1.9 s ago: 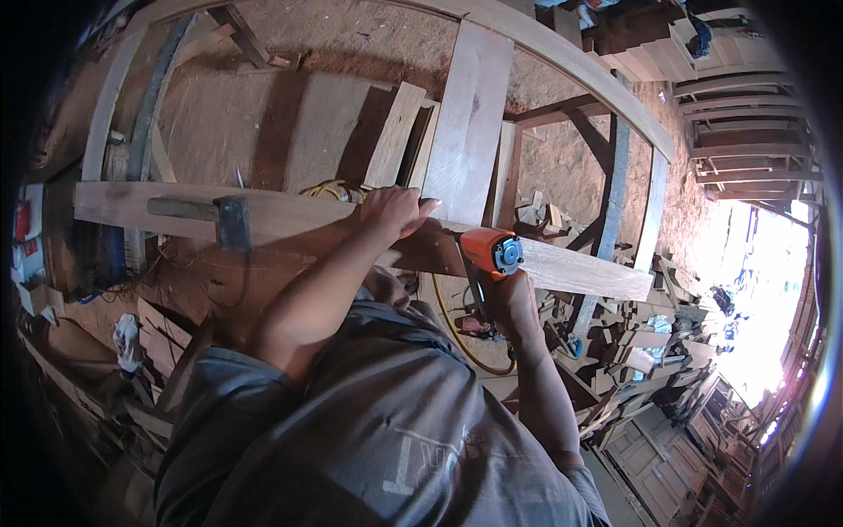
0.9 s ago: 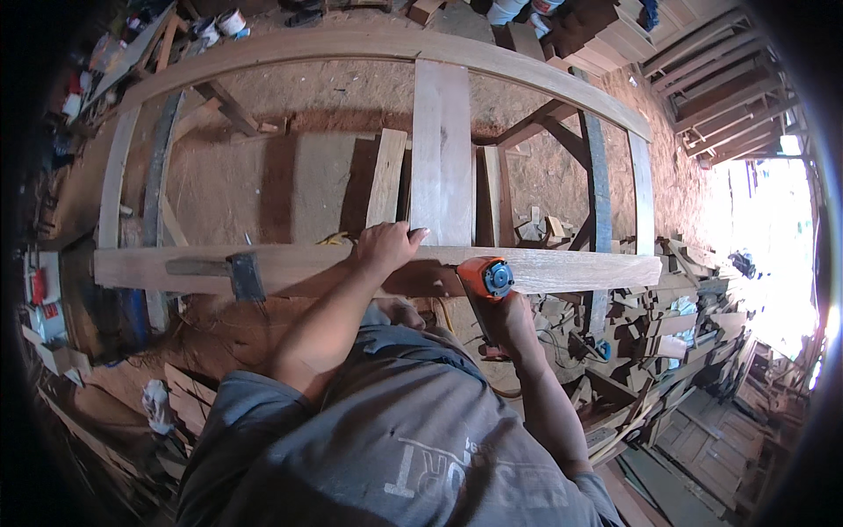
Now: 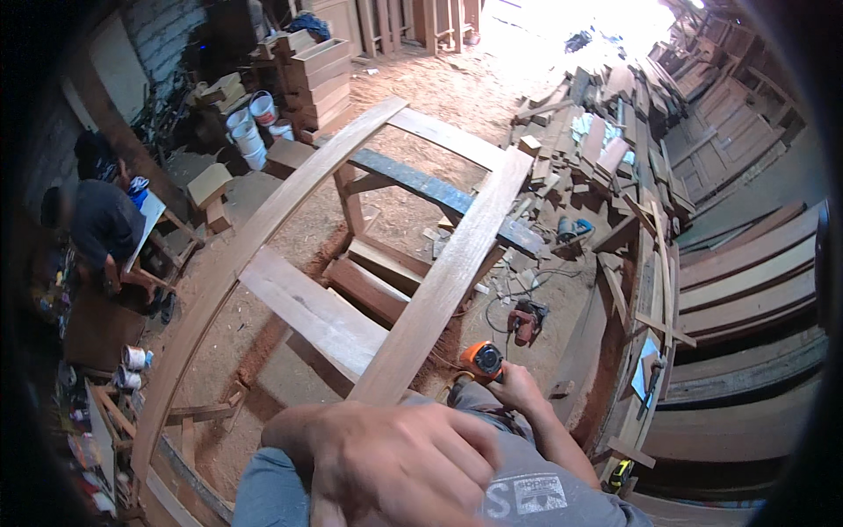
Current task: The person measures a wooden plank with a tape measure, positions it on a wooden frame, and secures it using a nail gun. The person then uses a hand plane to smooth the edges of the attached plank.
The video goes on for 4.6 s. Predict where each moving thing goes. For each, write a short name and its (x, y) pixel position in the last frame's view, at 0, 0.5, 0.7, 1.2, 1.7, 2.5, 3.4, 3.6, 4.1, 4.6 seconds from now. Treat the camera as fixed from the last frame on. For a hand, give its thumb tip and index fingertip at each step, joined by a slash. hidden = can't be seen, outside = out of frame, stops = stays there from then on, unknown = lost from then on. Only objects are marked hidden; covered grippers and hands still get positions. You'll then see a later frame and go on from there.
orange pneumatic nail gun: (482, 361) (513, 348) (576, 308) (643, 263) (649, 275) (616, 278) (573, 179) (559, 170) (548, 173) (531, 167)
left hand: outside (584, 444)/(615, 433) (610, 348)/(600, 337) (593, 295)/(614, 271) (596, 318)/(592, 289) (508, 255)/(496, 254) (506, 179)/(473, 187) (508, 177)/(479, 187) (506, 176)/(480, 183) (499, 180)/(478, 188)
right hand: (481, 380)/(493, 371) (518, 366)/(524, 357) (572, 316)/(572, 312) (663, 266)/(646, 265) (670, 279)/(652, 270) (637, 272)/(624, 274) (580, 168)/(575, 178) (563, 157)/(558, 169) (551, 161)/(547, 175) (534, 156)/(530, 168)

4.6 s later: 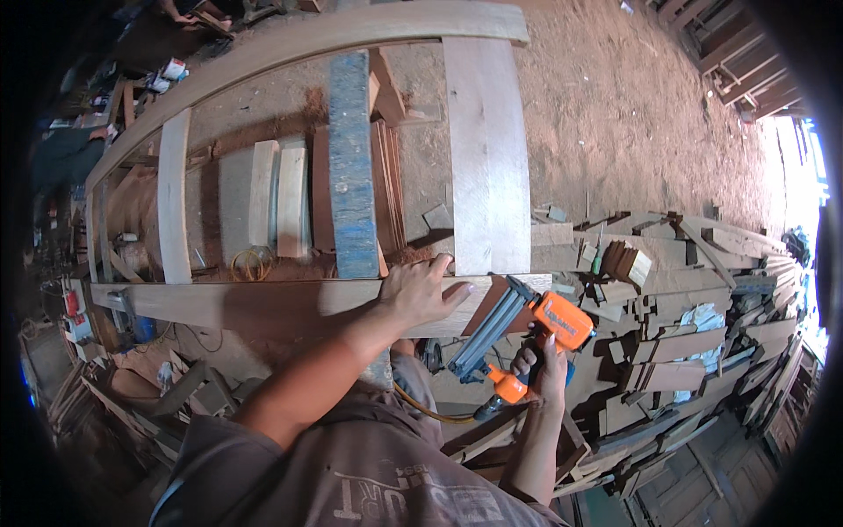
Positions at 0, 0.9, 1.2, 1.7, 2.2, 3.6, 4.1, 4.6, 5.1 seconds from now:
orange pneumatic nail gun: (529, 332) (490, 248) (499, 257) hidden hidden hidden hidden hidden hidden
left hand: (468, 289)/(443, 257) (284, 331)/(281, 326) (228, 306)/(222, 300) (181, 341)/(173, 337) (196, 389)/(191, 390) (228, 384)/(234, 383) (143, 371)/(148, 369) (143, 355)/(150, 357) (143, 341)/(148, 346)
right hand: (552, 332)/(532, 327) (493, 247)/(528, 246) (477, 246)/(514, 236) (216, 253)/(223, 242) (173, 310)/(176, 301) (138, 281)/(150, 278) (41, 298)/(44, 289) (103, 282)/(104, 269) (106, 263)/(109, 257)

